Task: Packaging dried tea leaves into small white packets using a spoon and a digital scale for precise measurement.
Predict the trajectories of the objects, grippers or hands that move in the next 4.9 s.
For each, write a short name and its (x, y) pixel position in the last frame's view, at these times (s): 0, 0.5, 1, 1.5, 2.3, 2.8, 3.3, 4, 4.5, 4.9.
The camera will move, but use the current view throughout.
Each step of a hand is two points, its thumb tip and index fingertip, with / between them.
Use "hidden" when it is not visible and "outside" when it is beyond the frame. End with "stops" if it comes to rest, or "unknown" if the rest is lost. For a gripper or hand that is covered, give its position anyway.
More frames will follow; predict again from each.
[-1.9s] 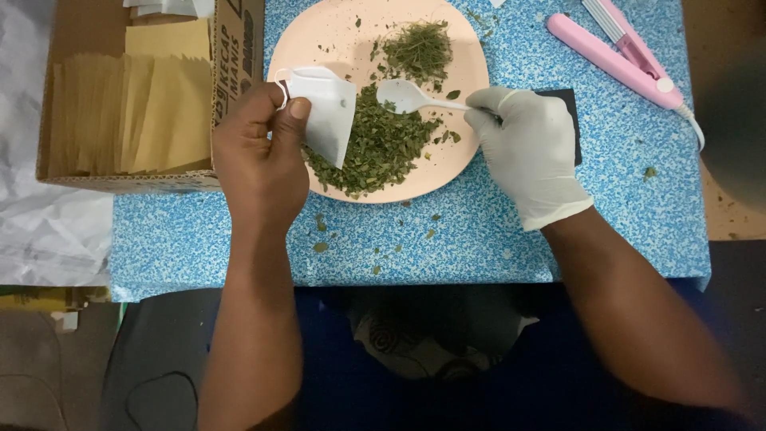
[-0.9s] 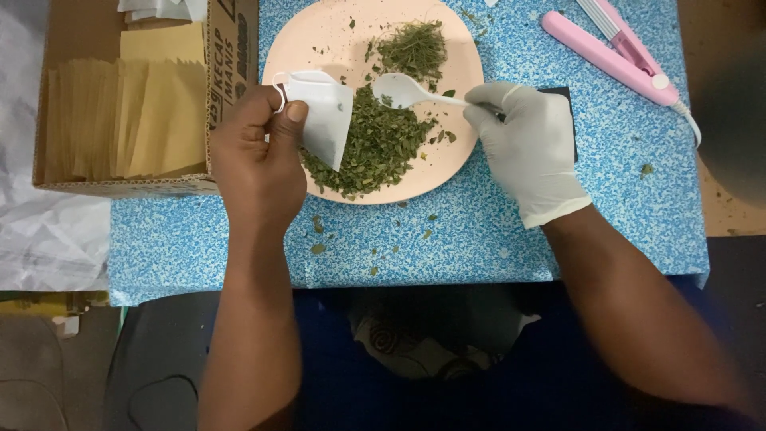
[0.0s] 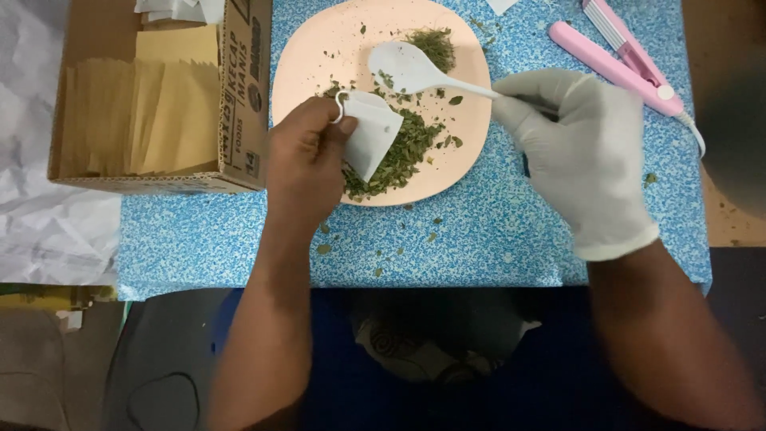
white paper tea packet: (370, 133) (378, 136) (381, 134) (379, 126) (375, 125) (400, 127) (425, 135) (441, 131) (443, 137) (432, 148)
white plastic spoon: (436, 78) (433, 91) (427, 97) (423, 97) (428, 92) (425, 122) stops
left hand: (347, 120)/(326, 144) (353, 122)/(336, 144) (355, 121)/(334, 147) (354, 119)/(338, 143) (352, 114)/(328, 149) (377, 125)/(377, 115) (385, 122)/(377, 107) (437, 158)/(442, 150) (362, 129)/(373, 111) (397, 135)/(405, 124)
right hand: (489, 102)/(487, 89) (492, 113)/(489, 94) (492, 118)/(492, 100) (495, 118)/(496, 103) (504, 100)/(497, 104) (437, 126)/(458, 109) (445, 144)/(438, 139) (430, 139)/(436, 130) (441, 139)/(445, 134) (439, 149)/(442, 139)

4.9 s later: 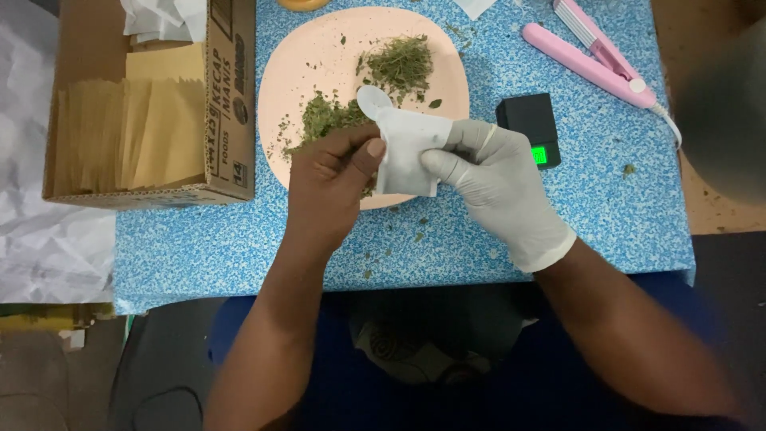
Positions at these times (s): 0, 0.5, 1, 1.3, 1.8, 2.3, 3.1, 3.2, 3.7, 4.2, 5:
white paper tea packet: (410, 151) (409, 155) (389, 143) (385, 142) (386, 143) (385, 142) (381, 139) (380, 140) (381, 141) (383, 142) (419, 155)
left hand: (376, 139)/(384, 129) (387, 152)/(386, 143) (370, 140)/(370, 132) (368, 142)/(365, 132) (370, 141)/(369, 134) (367, 141)/(364, 128) (364, 137)/(361, 127) (362, 138)/(358, 133) (364, 140)/(358, 132) (367, 140)/(362, 123) (400, 151)/(400, 139)
right hand: (417, 151)/(420, 142) (418, 159)/(422, 143) (554, 118)/(529, 91) (562, 124)/(528, 91) (585, 138)/(527, 92) (592, 144)/(526, 91) (578, 126)/(561, 55) (579, 132)/(566, 81) (568, 142)/(566, 83) (563, 150)/(558, 86) (446, 161)/(447, 116)

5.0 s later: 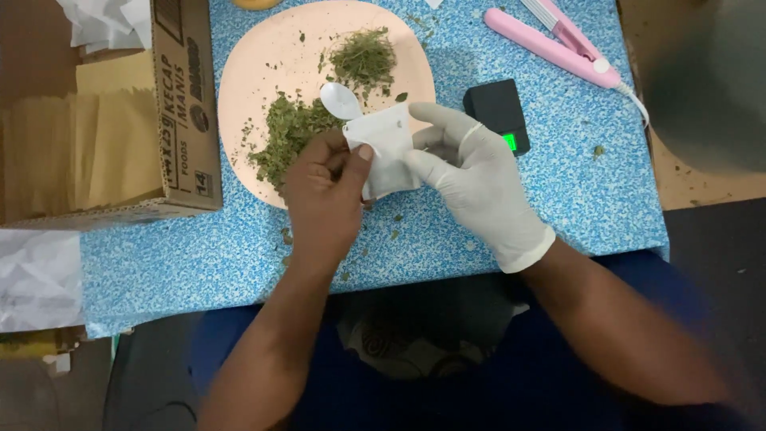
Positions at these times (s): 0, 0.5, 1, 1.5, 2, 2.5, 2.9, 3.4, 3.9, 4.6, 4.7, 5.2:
white paper tea packet: (384, 151) (457, 92) (514, 65) (505, 89) (502, 97) stops
left hand: (364, 148)/(364, 136) (362, 146)/(360, 126) (353, 146)/(352, 128) stops
right hand: (412, 156)/(410, 109) (487, 108)/(492, 22) (530, 77)/(528, 23) (525, 93)/(514, 55) (529, 89)/(533, 56) (574, 50)/(569, 27) (576, 49)/(573, 25) (573, 48)/(577, 27) (570, 47)/(570, 27) (566, 47)/(570, 31) (568, 47)/(571, 29) (565, 57)/(560, 33)

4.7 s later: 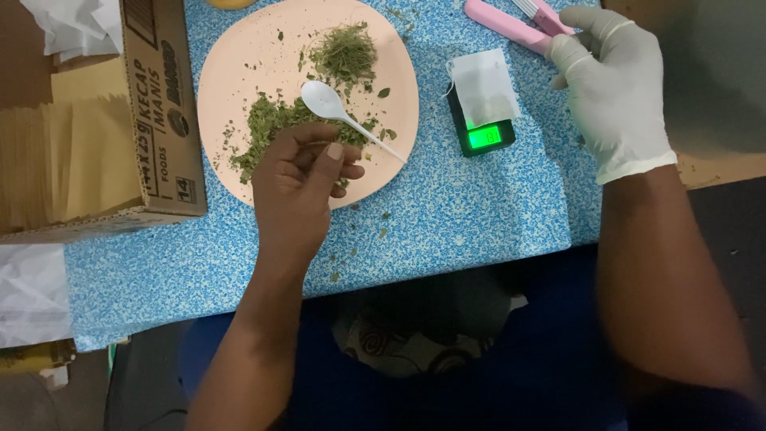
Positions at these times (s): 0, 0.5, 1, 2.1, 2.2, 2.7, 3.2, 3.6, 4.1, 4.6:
white paper tea packet: (485, 89) (485, 89) (484, 89) (488, 73) (487, 77) (481, 82) (484, 89) stops
right hand: (548, 35)/(550, 16) (546, 46)/(540, 21) (506, 78)/(513, 42) (518, 63)/(494, 52) (522, 73)/(506, 75) (523, 73)/(493, 58) (542, 54)/(537, 26) (546, 40)/(545, 21) stops

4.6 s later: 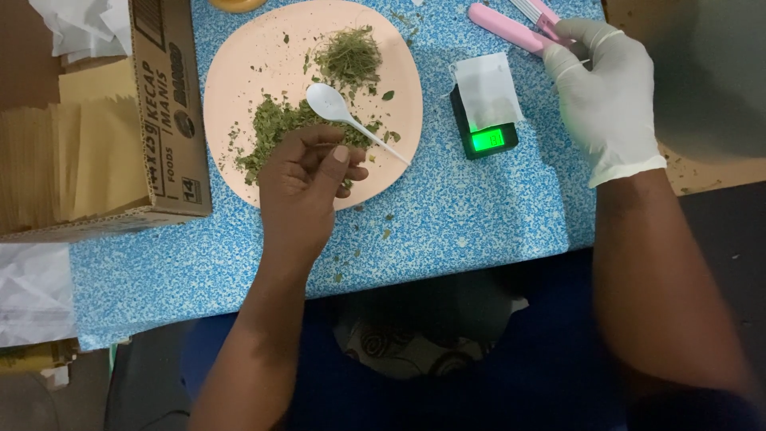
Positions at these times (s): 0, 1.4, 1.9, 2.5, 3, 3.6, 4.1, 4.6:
white paper tea packet: (487, 92) (471, 97) (391, 159) (344, 141) stops
left hand: (339, 151)/(340, 133) (356, 152)/(349, 129) (385, 173)/(380, 153) (343, 156)/(327, 126) (341, 154)/(328, 125) (341, 154)/(325, 125) (343, 152)/(328, 135) (342, 154)/(326, 122)
right hand: (553, 48)/(547, 28) (498, 62)/(478, 15) (468, 103)/(442, 73) (525, 104)/(477, 67) (542, 123)/(475, 64) (530, 108)/(477, 63) (529, 114)/(519, 65) (517, 128)/(512, 71)

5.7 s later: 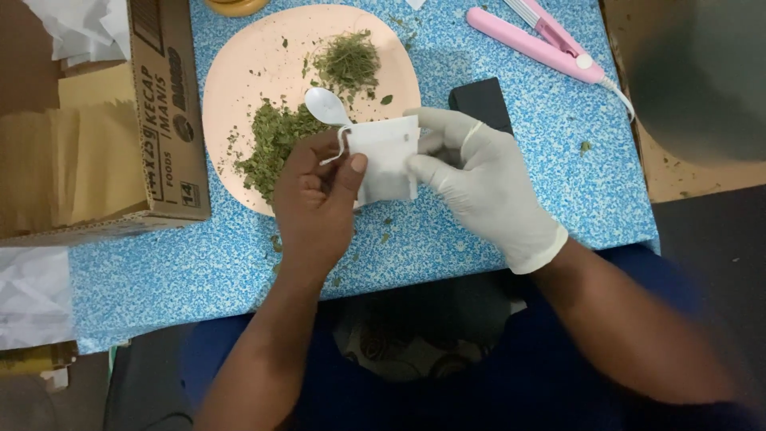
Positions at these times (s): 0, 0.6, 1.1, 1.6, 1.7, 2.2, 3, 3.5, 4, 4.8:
white paper tea packet: (383, 158) (386, 153) (384, 156) (385, 158) (381, 163) (371, 174) (359, 167) (370, 159) (429, 108) (483, 84)
left hand: (357, 158)/(348, 140) (355, 157)/(352, 144) (332, 151)/(312, 109) (349, 158)/(347, 146) (357, 160)/(361, 149) (367, 163)/(320, 146) (368, 169)/(329, 116) (350, 169)/(334, 120) (371, 170)/(368, 132) (368, 171)/(364, 133)
right hand: (416, 162)/(407, 115) (409, 163)/(398, 128) (413, 162)/(399, 135) (414, 160)/(402, 138) (407, 166)/(392, 150) (397, 175)/(392, 167) (393, 184)/(383, 145) (399, 175)/(393, 140) (464, 127)/(440, 92) (524, 91)/(506, 92)

